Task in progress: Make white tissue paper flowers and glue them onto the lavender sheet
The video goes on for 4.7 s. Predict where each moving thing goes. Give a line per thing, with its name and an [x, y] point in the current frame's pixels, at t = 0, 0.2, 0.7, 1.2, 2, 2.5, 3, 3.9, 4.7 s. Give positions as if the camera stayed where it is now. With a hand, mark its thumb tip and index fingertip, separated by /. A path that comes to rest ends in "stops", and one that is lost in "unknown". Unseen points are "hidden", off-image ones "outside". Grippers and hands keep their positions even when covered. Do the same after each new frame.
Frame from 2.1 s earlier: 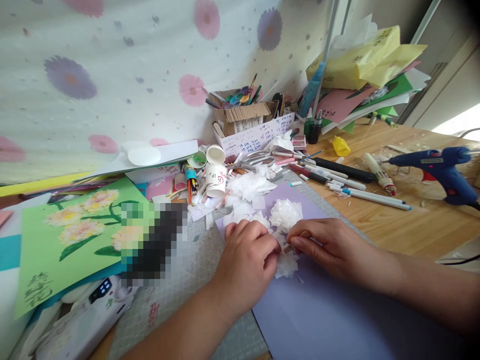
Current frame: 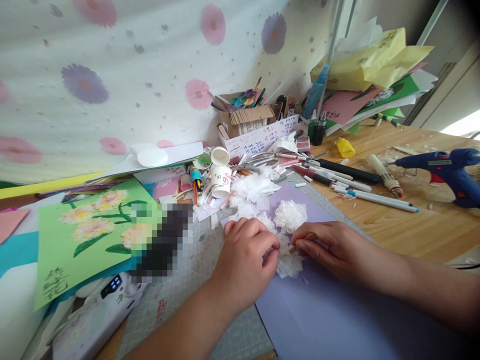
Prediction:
thin wooden stick: [293, 247] [295, 244] [303, 241] [301, 242] [303, 239] [304, 237] [302, 244] [300, 243] [305, 243]
small white tissue paper square: hidden hidden hidden hidden hidden hidden [241, 214] [281, 242] [282, 242]
left hand: [270, 249]/[277, 253] [268, 249]/[275, 254] [273, 264]/[287, 263] [278, 272]/[290, 276] [280, 273]/[289, 273] [256, 233]/[260, 231] [246, 216]/[243, 213] [272, 248]/[279, 254] [278, 258]/[284, 264]
right hand: [298, 244]/[295, 251] [299, 238]/[298, 247] [317, 229]/[311, 240] [310, 235]/[304, 243] [313, 230]/[307, 240] [312, 228]/[307, 240] [312, 233]/[307, 247] [310, 233]/[306, 245] [316, 236]/[311, 247]

